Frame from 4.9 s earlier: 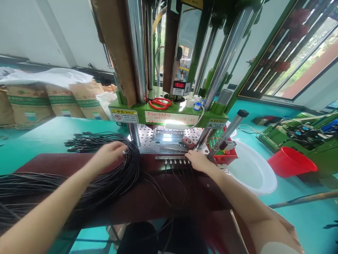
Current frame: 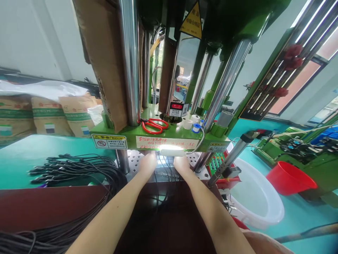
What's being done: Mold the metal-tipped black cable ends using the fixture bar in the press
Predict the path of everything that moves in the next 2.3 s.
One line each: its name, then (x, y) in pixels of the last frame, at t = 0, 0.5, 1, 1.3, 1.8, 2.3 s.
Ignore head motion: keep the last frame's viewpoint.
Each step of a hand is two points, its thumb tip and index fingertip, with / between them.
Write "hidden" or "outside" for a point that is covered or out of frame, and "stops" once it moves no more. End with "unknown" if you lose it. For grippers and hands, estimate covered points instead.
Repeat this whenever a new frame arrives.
bunch of black metal-tipped cables: (166, 176) (167, 180) (166, 184) (167, 185) (167, 186) (167, 180)
left hand: (152, 156)/(153, 155) (161, 156)/(159, 155) (159, 156)/(159, 156) (166, 158)/(164, 159) stops

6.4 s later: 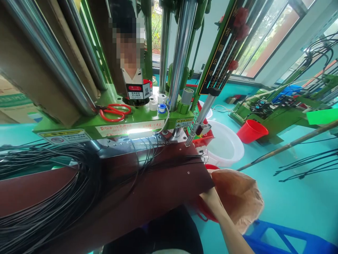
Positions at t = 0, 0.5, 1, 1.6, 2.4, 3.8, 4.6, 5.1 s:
bunch of black metal-tipped cables: (172, 162) (172, 162) (172, 162) (176, 163) (164, 214) (162, 206) (164, 206) (165, 207)
metal fixture bar: hidden hidden hidden hidden hidden (171, 141) (179, 162) (182, 161)

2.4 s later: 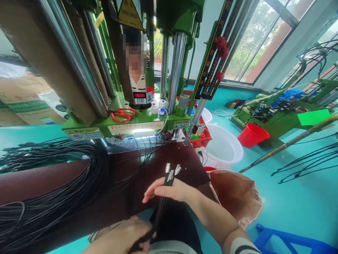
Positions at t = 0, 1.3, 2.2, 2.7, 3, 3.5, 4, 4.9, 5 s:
metal fixture bar: hidden (170, 140) (177, 157) (179, 156) (177, 156) (177, 159) (172, 157) stops
left hand: (153, 250)/(154, 243) (167, 169)/(168, 173) (178, 173)/(174, 179) unknown
right hand: (156, 193)/(146, 198) (171, 143)/(169, 139) (185, 166)/(180, 170) (186, 168)/(180, 170) (184, 170)/(178, 171) (185, 171)/(180, 163) (182, 175)/(178, 165) stops

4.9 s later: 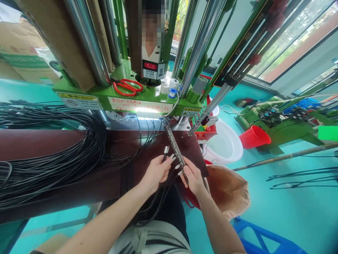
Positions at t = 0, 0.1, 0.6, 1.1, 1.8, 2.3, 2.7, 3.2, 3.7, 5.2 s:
bunch of black metal-tipped cables: (161, 186) (161, 186) (161, 187) (162, 186) (158, 187) (157, 190) (156, 191) (155, 191) (156, 189) (155, 166)
metal fixture bar: (176, 149) (175, 149) (173, 150) (174, 150) (176, 151) (174, 153) (173, 153) (171, 153) (170, 152) (159, 142)
left hand: (174, 158)/(168, 163) (174, 158)/(165, 164) (174, 157)/(169, 161) (170, 154)/(165, 159) (150, 140)/(156, 142) (163, 153)/(161, 161) (163, 155)/(159, 163) (162, 154)/(160, 161) (158, 148)/(152, 160) (139, 146)/(142, 148)
right hand: (185, 166)/(180, 156) (185, 166)/(180, 156) (182, 166)/(178, 156) (184, 165)/(179, 156) (184, 164)/(179, 155) (183, 166)/(178, 158) (183, 166)/(178, 158) (181, 168)/(176, 158) (182, 166)/(176, 158) (169, 144)/(163, 142)

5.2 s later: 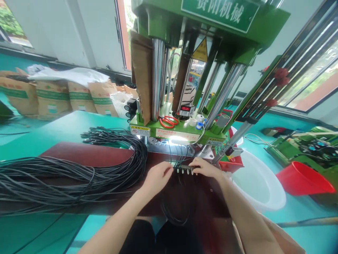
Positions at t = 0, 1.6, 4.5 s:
left hand: (171, 169)/(173, 171) (176, 146)/(176, 146) (182, 147)/(183, 147)
right hand: (194, 171)/(188, 168) (192, 160)/(189, 151) (194, 144)/(192, 141)

